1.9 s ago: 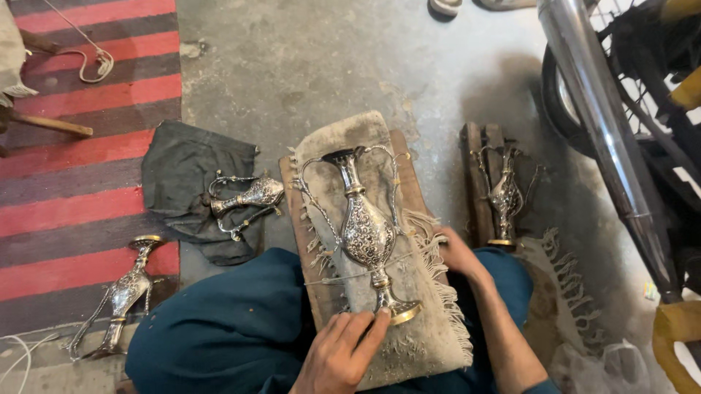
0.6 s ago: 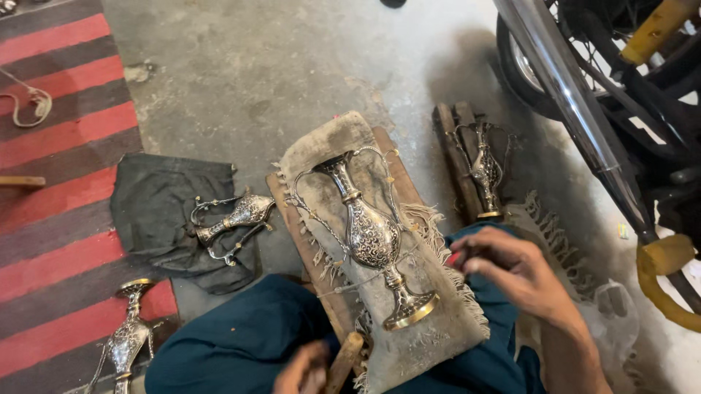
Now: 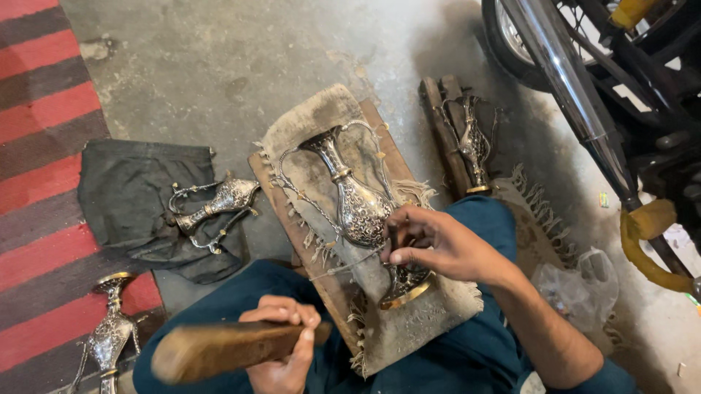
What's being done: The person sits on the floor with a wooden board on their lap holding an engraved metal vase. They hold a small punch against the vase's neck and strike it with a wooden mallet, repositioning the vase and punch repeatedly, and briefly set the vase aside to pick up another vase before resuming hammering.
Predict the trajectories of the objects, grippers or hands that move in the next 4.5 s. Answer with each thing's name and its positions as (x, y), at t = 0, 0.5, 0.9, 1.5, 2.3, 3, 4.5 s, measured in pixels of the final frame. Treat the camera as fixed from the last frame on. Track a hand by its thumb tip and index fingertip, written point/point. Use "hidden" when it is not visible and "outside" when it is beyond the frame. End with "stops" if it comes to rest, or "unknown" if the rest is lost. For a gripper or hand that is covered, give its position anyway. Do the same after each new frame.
wooden mallet stick: (235, 346) (261, 338) (279, 297) (312, 280) (303, 262) (294, 263) (300, 265)
left hand: (311, 328)/(284, 310) (331, 315)/(307, 304) (315, 327)/(298, 286) (300, 321)/(298, 266) (287, 289)/(291, 234) (287, 292)/(283, 239) (286, 283)/(289, 232)
right hand: (393, 258)/(384, 233) (392, 244)/(380, 229) (384, 267)/(370, 247) (383, 266)/(367, 239) (376, 271)/(364, 252) (384, 272)/(370, 248) (379, 271)/(367, 254)

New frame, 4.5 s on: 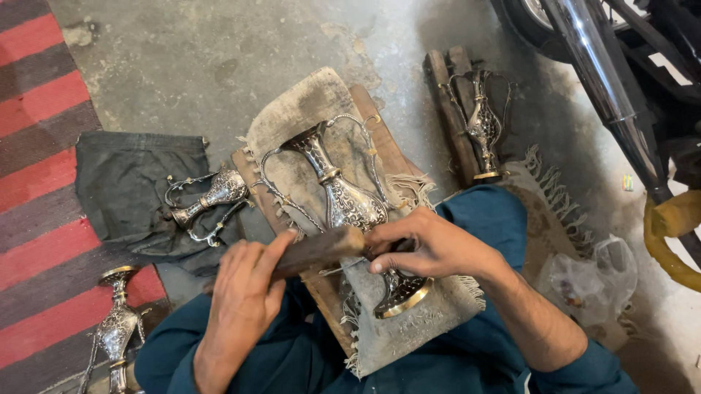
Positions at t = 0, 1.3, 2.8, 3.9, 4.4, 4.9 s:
engraved silver two-handled vase: (354, 208) (354, 208) (354, 208) (175, 192) hidden hidden
wooden mallet stick: (298, 258) (288, 269) (308, 369) stops
small metal punch: (392, 246) (391, 250) hidden hidden hidden (515, 217)
thin white string: (332, 276) (332, 276) (332, 276) (332, 276) (347, 259) (394, 270)
left hand: (281, 280)/(281, 230) (295, 308)/(286, 268) (299, 156)/(279, 126) (86, 197)/(100, 206) (139, 195)/(124, 196) (137, 316)/(87, 318)
right hand: (373, 271)/(361, 252) (374, 277)/(361, 249) (391, 189)/(380, 176) (405, 209)/(405, 187) (424, 122)/(414, 130) (486, 222)/(481, 220)

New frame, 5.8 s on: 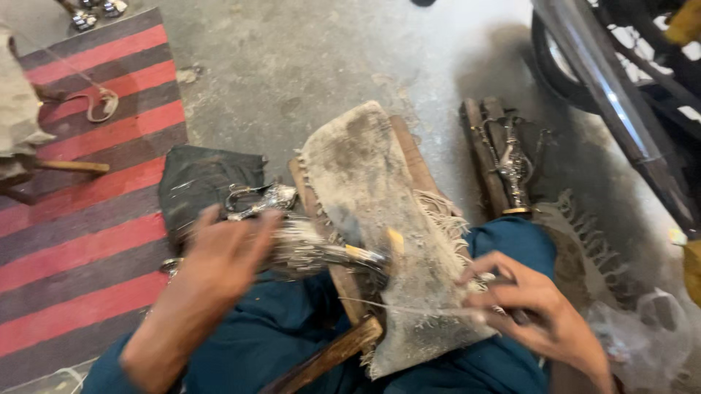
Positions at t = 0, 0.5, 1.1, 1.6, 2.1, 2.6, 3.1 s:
engraved silver two-handled vase: (298, 246) (378, 227) (379, 228) (386, 232) stops
wooden mallet stick: (324, 359) (324, 359) (324, 359) (324, 359) (332, 372) (337, 382) (342, 389)
small metal punch: (515, 314) (463, 271) hidden hidden hidden (477, 211) (436, 267)
thin white string: (411, 310) (392, 277) (381, 284) (376, 282) (376, 273) stops
left hand: (241, 258)/(265, 217) (356, 204)/(380, 194) (402, 330)/(414, 299) (407, 334)/(415, 309) (405, 335)/(412, 318) (404, 343)/(411, 323) outside/(336, 368)
right hand: (477, 321)/(466, 308) (431, 274)/(426, 267) (441, 176)/(440, 174) (389, 203)/(388, 180) (370, 198)/(371, 179) (466, 200)/(460, 191) (431, 274)/(424, 258)

